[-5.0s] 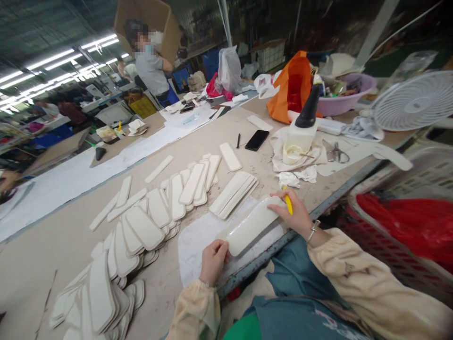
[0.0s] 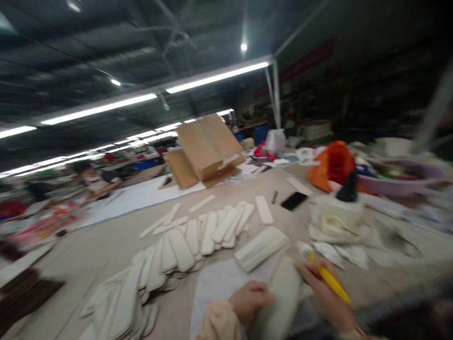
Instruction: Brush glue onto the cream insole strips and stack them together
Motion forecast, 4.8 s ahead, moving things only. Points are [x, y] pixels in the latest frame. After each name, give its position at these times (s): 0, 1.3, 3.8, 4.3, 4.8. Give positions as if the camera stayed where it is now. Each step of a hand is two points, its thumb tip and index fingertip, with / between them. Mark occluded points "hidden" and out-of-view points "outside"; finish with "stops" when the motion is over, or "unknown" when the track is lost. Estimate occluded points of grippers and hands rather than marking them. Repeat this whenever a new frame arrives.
yellow-handled glue brush: [330, 280] [334, 262] [338, 275] [329, 278] [325, 292]
cream layered insole strip: [279, 298] [291, 306] [302, 282] [294, 277] [244, 275]
left hand: [281, 302]/[283, 303] outside unknown
right hand: [298, 250]/[303, 250] [308, 255]/[323, 258] [315, 263]/[324, 266] [305, 266]/[313, 271] [310, 284]/[314, 286]

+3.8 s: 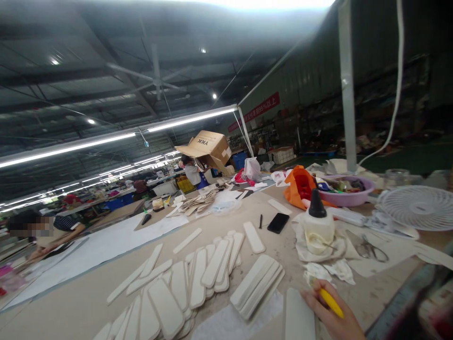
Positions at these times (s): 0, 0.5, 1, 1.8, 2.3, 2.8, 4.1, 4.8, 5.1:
yellow-handled glue brush: [328, 299] [322, 306] [325, 325] [325, 336] [333, 331] [321, 322] [332, 244] outside outside
cream layered insole strip: [300, 318] [293, 315] [242, 329] [202, 280] stops
plain beige insole strip: [268, 332] [268, 332] [268, 332] [268, 332] [268, 332] [257, 324] stops
right hand: [306, 291]/[314, 292] [299, 297]/[308, 301] [309, 319]/[314, 320] [308, 326]/[311, 324] [317, 319]/[314, 320] [307, 311]/[309, 311] [321, 230]/[327, 241] outside [258, 339]/outside

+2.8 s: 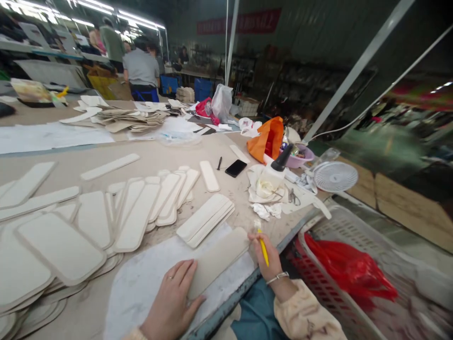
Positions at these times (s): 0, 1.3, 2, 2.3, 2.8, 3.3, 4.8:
yellow-handled glue brush: [263, 246] [288, 194] [224, 274] [218, 273] [260, 239] [217, 279] [228, 265]
left hand: [200, 292]/[197, 262] [188, 290]/[193, 259] [192, 300]/[185, 253] [191, 298]/[185, 253] [190, 293]/[187, 252] [192, 295]/[188, 253] [193, 296]/[187, 253]
right hand: [255, 241]/[253, 239] [287, 182]/[283, 191] [216, 271]/[212, 279] [209, 269]/[206, 279] [251, 233]/[251, 239] [210, 274]/[208, 287] [220, 259]/[218, 269]

